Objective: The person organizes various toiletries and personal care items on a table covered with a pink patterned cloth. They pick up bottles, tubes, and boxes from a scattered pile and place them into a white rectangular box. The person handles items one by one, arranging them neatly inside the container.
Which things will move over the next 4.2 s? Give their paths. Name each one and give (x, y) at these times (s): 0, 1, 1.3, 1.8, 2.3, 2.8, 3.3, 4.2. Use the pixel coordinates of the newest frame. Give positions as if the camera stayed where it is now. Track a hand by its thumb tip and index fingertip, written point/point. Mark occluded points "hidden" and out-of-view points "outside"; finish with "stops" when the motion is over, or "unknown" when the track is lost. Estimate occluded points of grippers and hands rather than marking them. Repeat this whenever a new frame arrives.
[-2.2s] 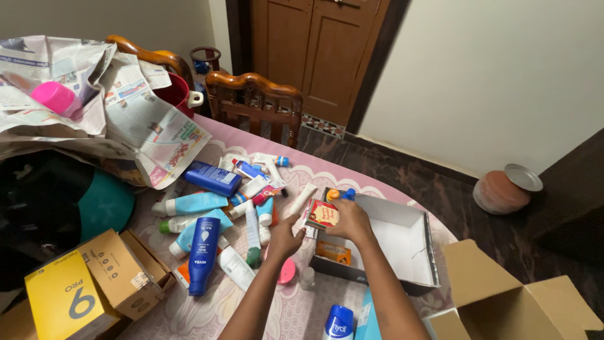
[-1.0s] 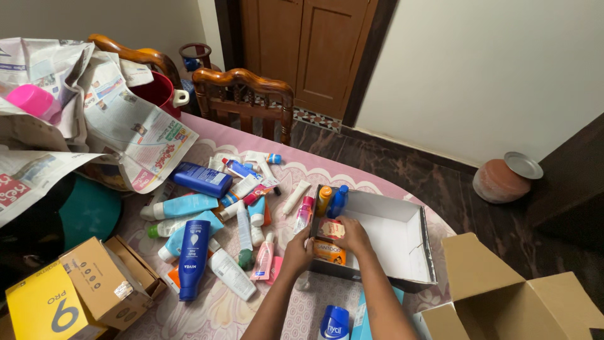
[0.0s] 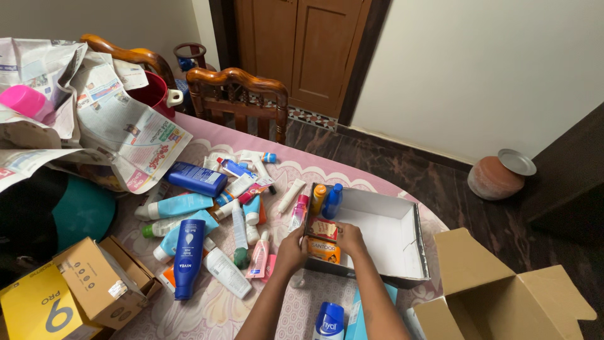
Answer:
white lotion bottle: (227, 272) (227, 272) (227, 272) (227, 272) (227, 272) (227, 272) (221, 274) (215, 275)
left hand: (306, 237)/(306, 223) (303, 242)/(302, 226) (297, 245)/(294, 226) (240, 235)/(237, 220) (202, 246)/(200, 234) (191, 266)/(192, 255) (199, 277)/(195, 265) (202, 281)/(196, 268)
right hand: (340, 232)/(335, 221) (333, 240)/(332, 228) (327, 235)/(326, 225) (292, 222)/(290, 215) (265, 229)/(263, 221) (238, 253)/(236, 246) (214, 280)/(211, 265) (222, 295)/(211, 260)

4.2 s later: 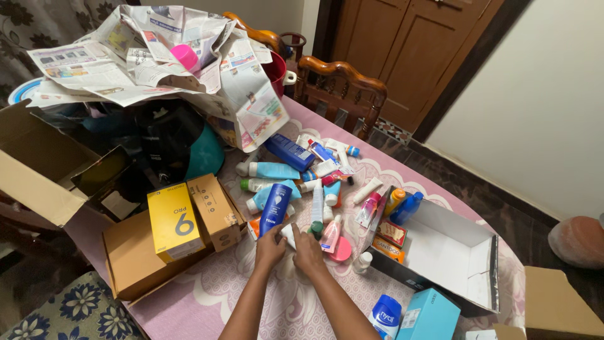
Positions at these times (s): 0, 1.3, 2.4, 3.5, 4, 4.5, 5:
white lotion bottle: (291, 237) (321, 230) (403, 217) (423, 221) (421, 216) stops
left hand: (284, 238)/(280, 226) (325, 224)/(326, 223) (401, 215)/(398, 204) (384, 218)/(381, 202) (378, 220)/(381, 202) stops
right hand: (297, 255)/(295, 222) (317, 244)/(327, 223) (398, 219)/(413, 205) (419, 222)/(435, 213) (418, 218)/(433, 206) (414, 228)/(424, 219) (414, 226)/(420, 219)

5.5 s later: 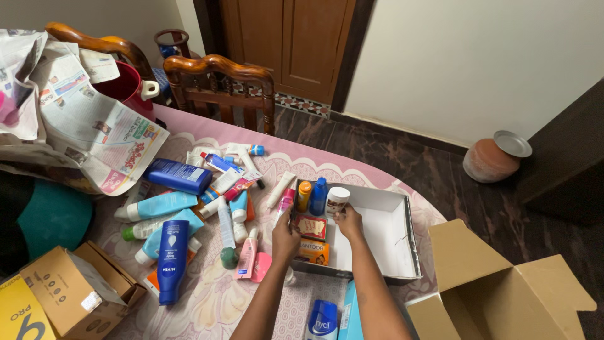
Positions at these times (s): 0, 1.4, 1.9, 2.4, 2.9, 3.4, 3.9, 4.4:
tapered dark blue Nivea bottle: (173, 260) (173, 260) (173, 260) (173, 260) (168, 262) (174, 253) (173, 254) (191, 264)
left hand: (291, 225)/(291, 205) (283, 237)/(276, 221) (223, 254)/(214, 238) (145, 279)/(139, 263) (149, 296)/(142, 281) (166, 295)/(155, 278) (175, 300)/(150, 278) (167, 303)/(164, 283)
right hand: (337, 212)/(338, 206) (335, 228)/(346, 210) (275, 240)/(280, 215) (218, 263)/(217, 244) (195, 280)/(193, 267) (178, 288)/(169, 278) (172, 283)/(145, 268) (186, 290)/(164, 274)

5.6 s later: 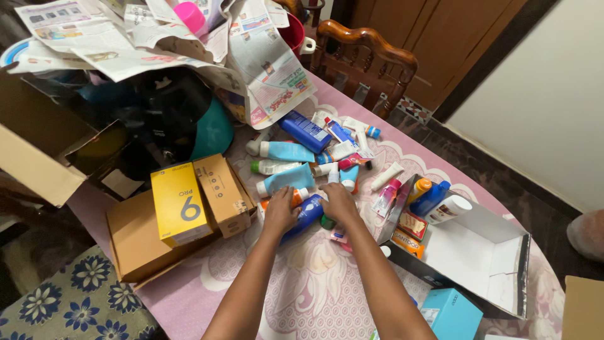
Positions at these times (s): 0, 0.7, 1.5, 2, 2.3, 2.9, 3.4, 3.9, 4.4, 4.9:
small white spray bottle: (326, 169) (326, 169) (328, 166) (322, 171) (331, 169) (338, 190) (342, 200) (339, 205) (337, 211) (335, 214)
left hand: (300, 209)/(291, 186) (307, 217)/(294, 182) (308, 217)/(294, 182) (308, 217)/(294, 182) (308, 215)/(296, 184) (324, 196)/(323, 186) (326, 204)/(324, 198) (328, 200)/(324, 190) stops
right hand: (319, 201)/(320, 188) (325, 180)/(320, 167) (322, 175)/(317, 166) (324, 176)/(319, 165) (330, 165)/(336, 158) (354, 180)/(352, 177) (361, 194)/(358, 192) (359, 210)/(350, 211) (338, 228)/(338, 220) (336, 231)/(335, 225)

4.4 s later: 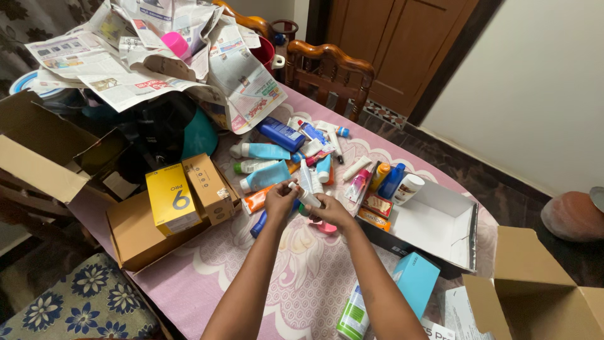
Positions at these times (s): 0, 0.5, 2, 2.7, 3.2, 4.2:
small white spray bottle: (308, 197) (306, 200) (324, 197) (344, 190) (392, 189) (406, 209)
left hand: (298, 187)/(295, 180) (297, 189)/(295, 181) (324, 194)/(316, 186) (348, 192)/(341, 184) (362, 198)/(358, 188) (366, 204)/(372, 186)
right hand: (306, 208)/(307, 203) (305, 211)/(305, 208) (318, 213)/(322, 203) (342, 207)/(347, 196) (382, 197)/(392, 191) (397, 213)/(406, 207)

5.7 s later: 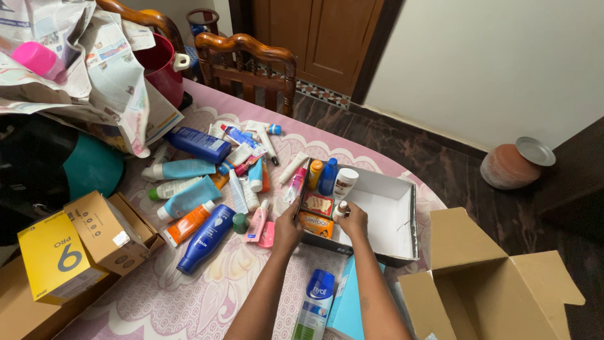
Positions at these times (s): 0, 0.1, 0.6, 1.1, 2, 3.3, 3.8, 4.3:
small white spray bottle: (340, 211) (340, 211) (340, 211) (340, 212) hidden (332, 221) stops
left hand: (297, 215)/(298, 196) (296, 216)/(298, 196) (297, 216)/(298, 196) (297, 216)/(298, 197) (264, 218)/(260, 202) (197, 231)/(194, 215) (225, 229)/(224, 214) (234, 235)/(235, 221)
right hand: (336, 211)/(341, 205) (337, 215)/(342, 204) (340, 217)/(344, 203) (342, 215)/(344, 203) (337, 206)/(340, 190) (259, 217)/(258, 206) (282, 222)/(283, 213) (284, 236)/(284, 225)

